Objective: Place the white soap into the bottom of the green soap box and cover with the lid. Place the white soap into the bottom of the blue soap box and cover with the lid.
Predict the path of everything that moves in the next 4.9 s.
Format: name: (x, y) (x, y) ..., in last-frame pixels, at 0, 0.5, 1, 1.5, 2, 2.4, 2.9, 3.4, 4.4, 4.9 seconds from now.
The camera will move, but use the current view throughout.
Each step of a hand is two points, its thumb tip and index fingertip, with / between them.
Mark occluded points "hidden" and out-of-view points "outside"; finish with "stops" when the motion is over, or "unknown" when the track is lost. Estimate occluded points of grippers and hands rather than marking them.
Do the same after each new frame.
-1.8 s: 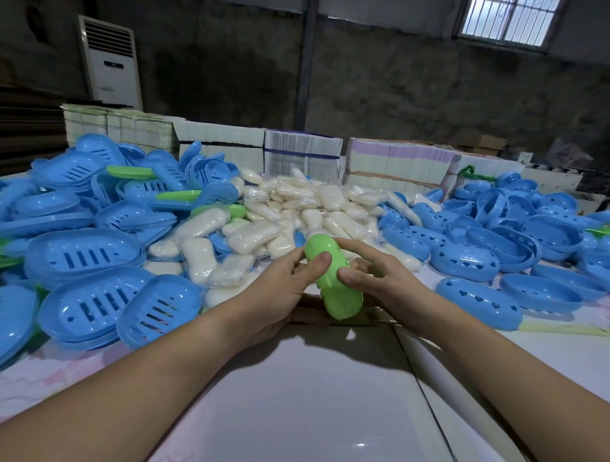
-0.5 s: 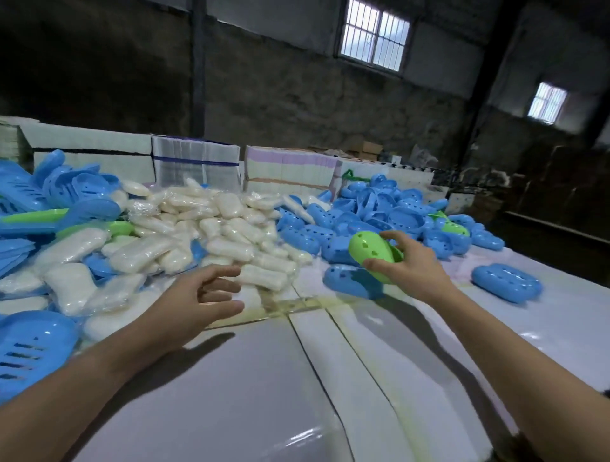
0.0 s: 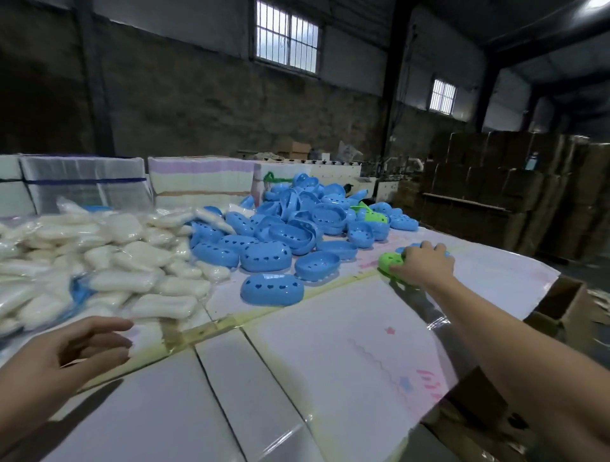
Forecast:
blue slotted soap box bottom: outside outside outside outside outside outside outside (55, 382) (77, 377) (77, 377)
wrapped white soap bar: outside outside outside outside outside outside outside outside outside (69, 316)
left hand: (114, 359)/(113, 331) (124, 353)/(130, 331) (96, 348)/(124, 337) outside outside outside outside (119, 388)/(131, 339) outside (80, 313)/(73, 269)
right hand: (387, 264)/(405, 261) (331, 238)/(330, 228) (120, 290)/(97, 281) (97, 326)/(73, 318) (93, 336)/(73, 330) (90, 342)/(66, 339) (86, 346)/(62, 344) (127, 301)/(99, 298) (130, 305)/(107, 304) (131, 300)/(111, 300)

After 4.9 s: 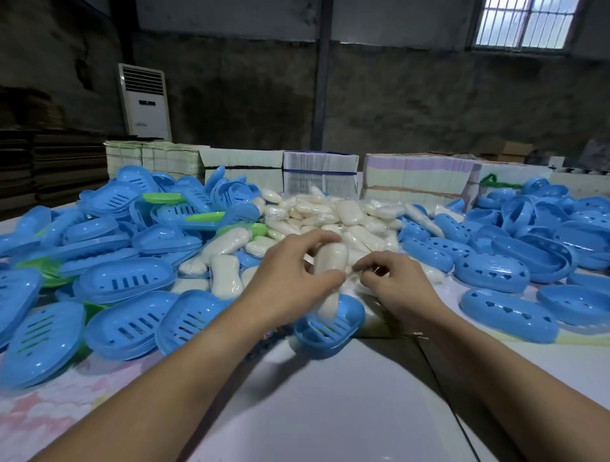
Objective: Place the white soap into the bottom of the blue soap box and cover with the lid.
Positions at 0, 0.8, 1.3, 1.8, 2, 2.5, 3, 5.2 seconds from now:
blue slotted soap box bottom: (329, 326) (340, 326) (354, 315) (330, 280) (321, 263) (328, 259) (339, 278) hidden
wrapped white soap bar: (329, 274) (336, 307) (347, 300) (328, 277) (322, 256) hidden hidden hidden
blue perforated soap box lid: (508, 315) (508, 315) (471, 308) (380, 289) (368, 281) (367, 280) (361, 285) outside
left hand: (346, 274)/(344, 238) (345, 339)/(334, 282) (355, 330)/(352, 269) (350, 303)/(334, 238) (337, 281)/(311, 226) (339, 266)/(334, 244) (350, 279)/(353, 253) unknown
right hand: (364, 276)/(352, 271) (442, 305)/(423, 284) (436, 297)/(442, 269) (357, 260)/(345, 250) (356, 251)/(346, 251) (357, 247)/(350, 239) (352, 254)/(349, 238) outside

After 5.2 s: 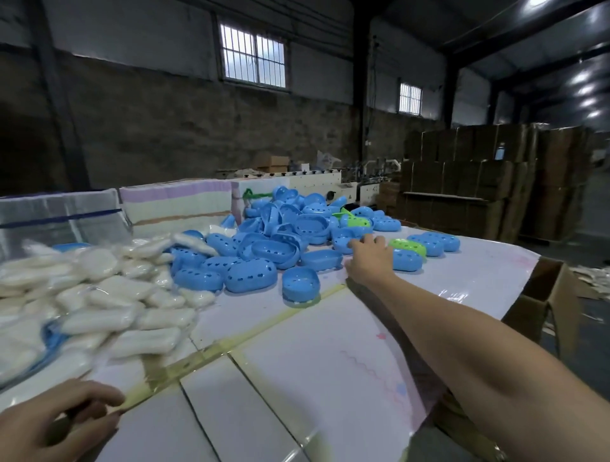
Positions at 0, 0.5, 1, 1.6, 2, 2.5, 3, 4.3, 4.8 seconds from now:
wrapped white soap bar: (146, 342) (146, 342) hidden hidden hidden (135, 341) (137, 344) (55, 349) (72, 362)
blue perforated soap box lid: (251, 275) (251, 275) (251, 275) (251, 275) (251, 275) (251, 275) (251, 275) (251, 275) (235, 278)
right hand: (349, 258)/(351, 247) (118, 303)/(111, 299) (91, 356)/(65, 367) (71, 376)/(51, 391) (81, 366)/(55, 381) (144, 336)/(151, 305) (133, 361)/(136, 317) (84, 318)/(58, 316) (232, 286)/(234, 262)

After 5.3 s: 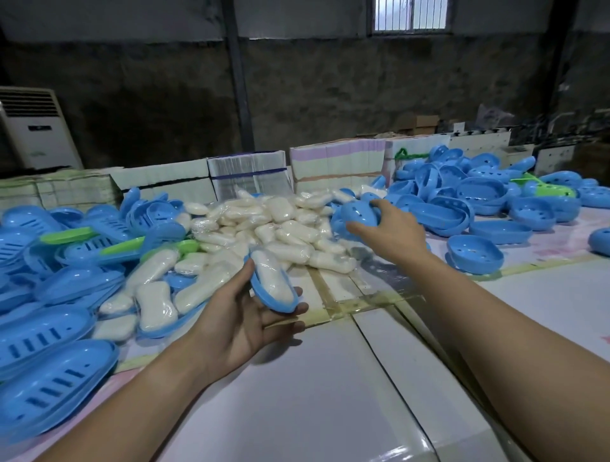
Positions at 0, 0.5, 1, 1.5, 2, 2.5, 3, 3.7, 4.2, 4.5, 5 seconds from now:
blue slotted soap box bottom: (273, 288) (271, 291) (265, 288) (257, 281) (250, 268) hidden hidden hidden hidden hidden hidden
blue perforated soap box lid: (355, 219) (290, 262) (281, 272) (268, 275) (267, 268) (442, 240) (600, 248) outside outside hidden hidden
left hand: (256, 260)/(292, 276) (256, 261)/(287, 270) (256, 260)/(282, 261) (254, 252)/(256, 234) (236, 241)/(285, 243) (257, 250)/(287, 260) (271, 261)/(292, 278) (273, 268)/(298, 290) (260, 306)/(291, 288) (201, 272)/(212, 264) (116, 294)/(102, 273)
right hand: (350, 223)/(368, 205) (279, 247)/(276, 229) (269, 260)/(275, 233) (255, 261)/(266, 234) (252, 270)/(266, 225) (426, 248)/(449, 214) (588, 252)/outside (446, 214)/(449, 203) (272, 272)/(269, 271) (273, 285)/(260, 285) (272, 287)/(262, 288)

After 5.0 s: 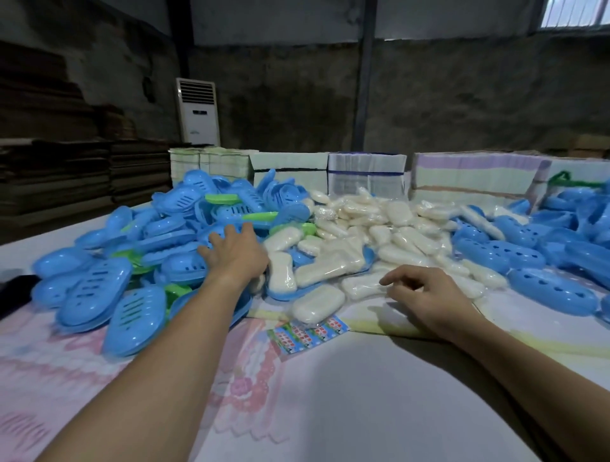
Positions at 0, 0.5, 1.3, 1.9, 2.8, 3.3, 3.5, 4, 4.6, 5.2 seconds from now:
blue slotted soap box bottom: (217, 236) (216, 233) (302, 237) (353, 258) (377, 269) (372, 278) (372, 278) (361, 273) (361, 264) (376, 271)
wrapped white soap bar: (366, 286) (366, 286) (366, 286) (386, 298) (378, 256) (374, 269) (374, 271) (362, 268) hidden hidden
blue perforated soap box lid: (553, 291) (553, 291) (553, 291) (553, 291) (553, 291) (553, 291) (582, 287) (498, 239) (393, 269) (400, 270)
left hand: (253, 254)/(245, 234) (247, 251)/(246, 232) (284, 208)/(308, 216) (333, 223)/(364, 248) (351, 239)/(373, 248) (346, 244)/(387, 259) (348, 245)/(388, 260) (341, 244)/(377, 256) (353, 233)/(372, 241) (373, 231)/(381, 231)
right hand: (390, 288)/(380, 286) (389, 290)/(380, 291) (400, 287)/(388, 255) (391, 310)/(377, 282) (387, 248)/(376, 256) (491, 273)/(493, 247) (507, 284)/(514, 271) (492, 245)/(517, 220) (374, 255)/(392, 227) (384, 255)/(388, 232)

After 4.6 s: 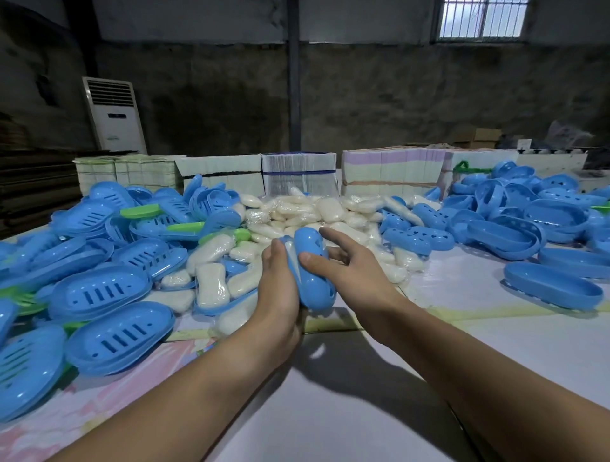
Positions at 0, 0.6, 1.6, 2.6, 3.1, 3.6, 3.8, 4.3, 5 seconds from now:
blue slotted soap box bottom: (290, 267) (303, 272) hidden hidden hidden hidden hidden hidden hidden
blue perforated soap box lid: (314, 269) (316, 271) (399, 237) outside outside hidden hidden hidden hidden
blue slotted soap box bottom: (148, 258) (148, 258) (148, 258) (148, 258) (148, 258) (148, 258) (148, 258) (137, 256) (235, 238)
left hand: (279, 236)/(301, 241) (297, 232)/(306, 231) (293, 231)/(311, 228) (341, 289)/(347, 293) (349, 291)/(362, 309) (317, 275)/(320, 288) (257, 255)/(257, 257) (182, 269)/(167, 260) (227, 230)/(229, 240)
right hand: (300, 256)/(317, 225) (310, 255)/(313, 231) (382, 241)/(403, 216) outside (426, 218)/(423, 214) (326, 270)/(315, 265) (320, 278)/(305, 273) (318, 284)/(306, 281) (352, 259)/(356, 240)

